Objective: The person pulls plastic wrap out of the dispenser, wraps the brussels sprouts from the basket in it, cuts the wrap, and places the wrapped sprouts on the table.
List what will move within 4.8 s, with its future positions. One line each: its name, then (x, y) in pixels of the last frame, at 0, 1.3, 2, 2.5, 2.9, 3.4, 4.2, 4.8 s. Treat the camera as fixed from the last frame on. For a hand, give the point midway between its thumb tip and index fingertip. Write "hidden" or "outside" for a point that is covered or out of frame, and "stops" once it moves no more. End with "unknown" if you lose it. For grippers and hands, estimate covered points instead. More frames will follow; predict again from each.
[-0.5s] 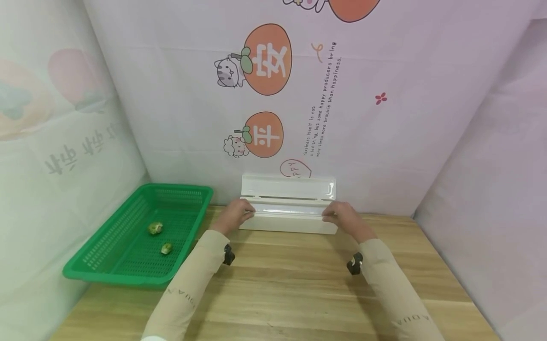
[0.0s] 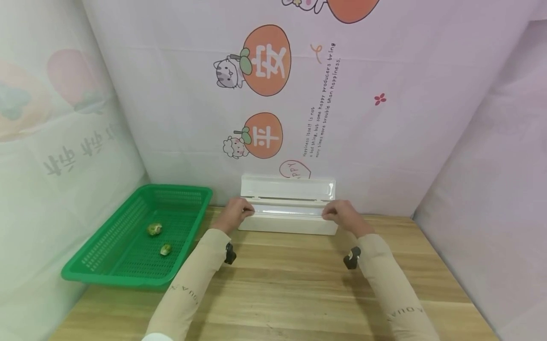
clear plastic wrap sheet: (289, 212) (287, 210) (288, 210) (287, 212) (288, 213) (287, 216) (286, 223) (286, 239)
left hand: (259, 213) (257, 210) (254, 211) (251, 213) (249, 215) (245, 220) (240, 232) (242, 258)
right hand: (328, 217) (332, 212) (334, 211) (338, 215) (341, 218) (343, 225) (346, 241) (346, 266)

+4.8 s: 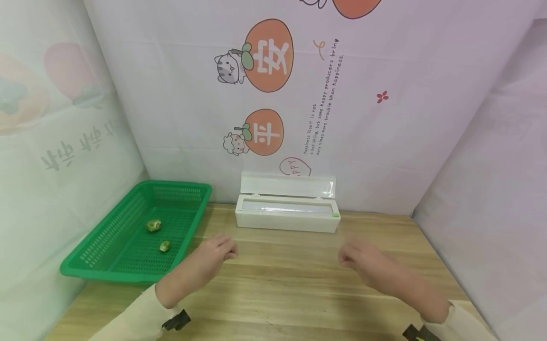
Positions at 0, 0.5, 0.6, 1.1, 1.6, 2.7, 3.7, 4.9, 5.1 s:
clear plastic wrap sheet: (287, 237) (287, 248) (287, 250) (286, 253) stops
left hand: (243, 256) (246, 282) (246, 285) (248, 289) (250, 284) (249, 284) (245, 265) (178, 228) (176, 231)
right hand: (348, 265) (344, 285) (343, 287) (337, 293) (334, 291) (336, 289) stops

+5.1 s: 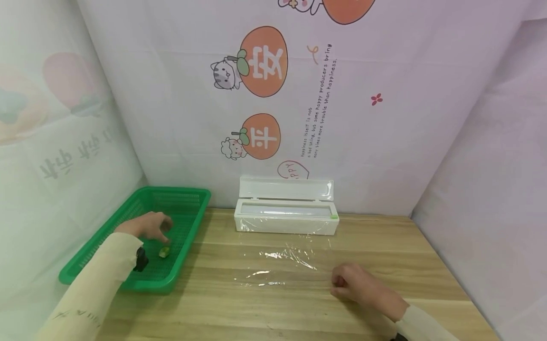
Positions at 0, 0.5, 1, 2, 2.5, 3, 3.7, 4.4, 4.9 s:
small brussels sprout: (164, 252) (164, 252) (164, 251) (170, 231) (191, 218) (229, 221) (268, 239) (284, 262) (286, 267)
left hand: (175, 236) (171, 247) (169, 252) (177, 234) (198, 223) (233, 225) (273, 244) (287, 266) (289, 270)

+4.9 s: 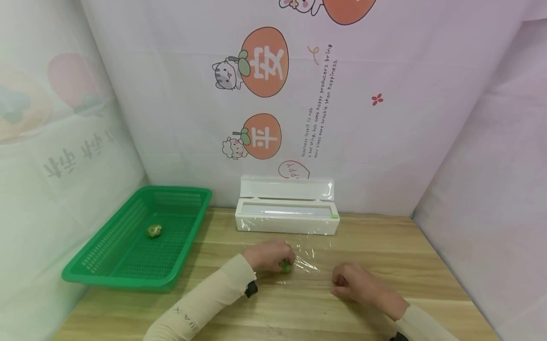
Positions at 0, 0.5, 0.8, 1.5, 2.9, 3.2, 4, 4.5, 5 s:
clear plastic wrap sheet: (295, 259) (290, 258) (287, 259) (286, 258) (287, 254) (286, 252) (286, 249) stops
left hand: (289, 269) (285, 266) (268, 273) (246, 291) (250, 263) (249, 258) (248, 256) (266, 256) (287, 265)
right hand: (338, 290) (339, 290) (340, 291) (338, 290) (339, 265) (336, 261) (336, 264) (321, 257) (292, 264)

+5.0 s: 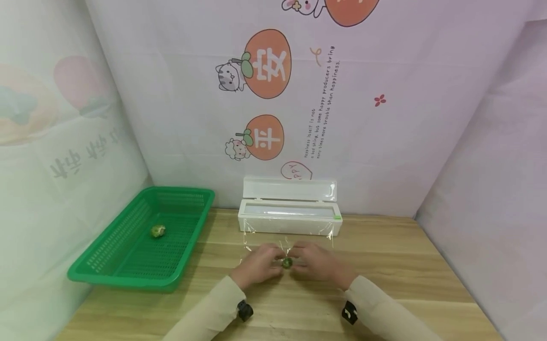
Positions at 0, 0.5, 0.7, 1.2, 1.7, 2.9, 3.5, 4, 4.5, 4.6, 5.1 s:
small brussels sprout: (287, 262) (289, 259) (288, 258) (286, 253) (288, 250) (289, 242) stops
clear plastic wrap sheet: (288, 246) (291, 241) (291, 240) (289, 236) (286, 237) (291, 236) (287, 238) (267, 235) stops
left hand: (289, 266) (290, 262) (291, 261) (290, 255) (290, 252) (292, 245) (291, 241) (305, 226) (323, 218) (325, 218) (336, 220)
right hand: (295, 265) (295, 264) (295, 261) (292, 258) (292, 253) (301, 243) (335, 222) (337, 218) stops

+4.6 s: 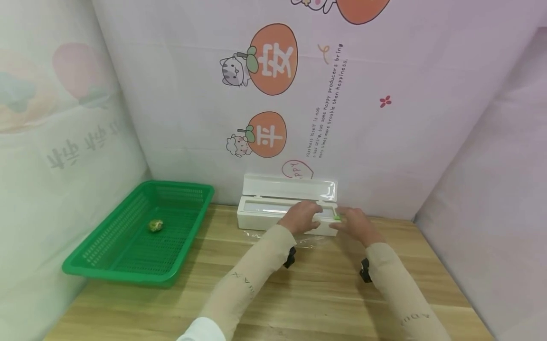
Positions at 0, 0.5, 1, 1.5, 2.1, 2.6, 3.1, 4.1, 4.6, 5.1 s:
clear plastic wrap sheet: (298, 242) (298, 242) (298, 242) (298, 242) (298, 242) (298, 242) (298, 242) (298, 242) (287, 239) (286, 238)
green slide cutter: (338, 219) (338, 219) (338, 219) (337, 219) (331, 217) (282, 213) (241, 211) stops
left hand: (326, 219) (337, 220) (345, 217) (346, 217) (332, 218) (285, 216) (245, 212) (278, 229) (286, 243) (289, 241)
right hand: (337, 219) (336, 218) (336, 219) (335, 220) (336, 220) (337, 219) (337, 219) (317, 229) (296, 245) (289, 243)

